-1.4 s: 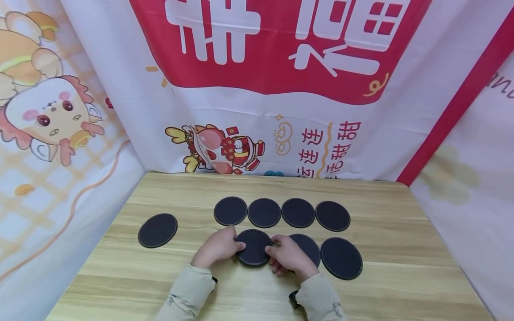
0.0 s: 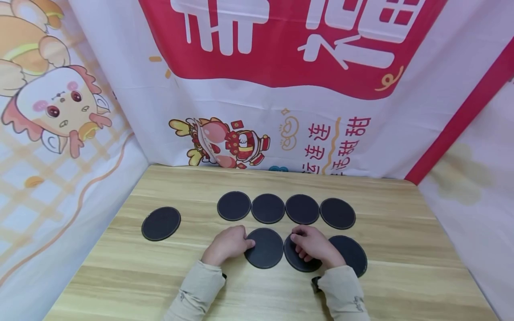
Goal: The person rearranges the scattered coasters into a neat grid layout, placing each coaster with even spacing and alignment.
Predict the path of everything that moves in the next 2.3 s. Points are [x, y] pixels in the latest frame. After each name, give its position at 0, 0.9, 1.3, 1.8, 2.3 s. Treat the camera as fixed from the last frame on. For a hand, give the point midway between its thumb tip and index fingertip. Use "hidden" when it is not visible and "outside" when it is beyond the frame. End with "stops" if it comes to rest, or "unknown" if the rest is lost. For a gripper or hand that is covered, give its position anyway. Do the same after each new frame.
round black coaster: [161, 224] [161, 224] [167, 234] [176, 247] hidden
left hand: [246, 242] [158, 214] [161, 225] [171, 237] unknown
right hand: [288, 234] [235, 241] [189, 253] [186, 252] unknown

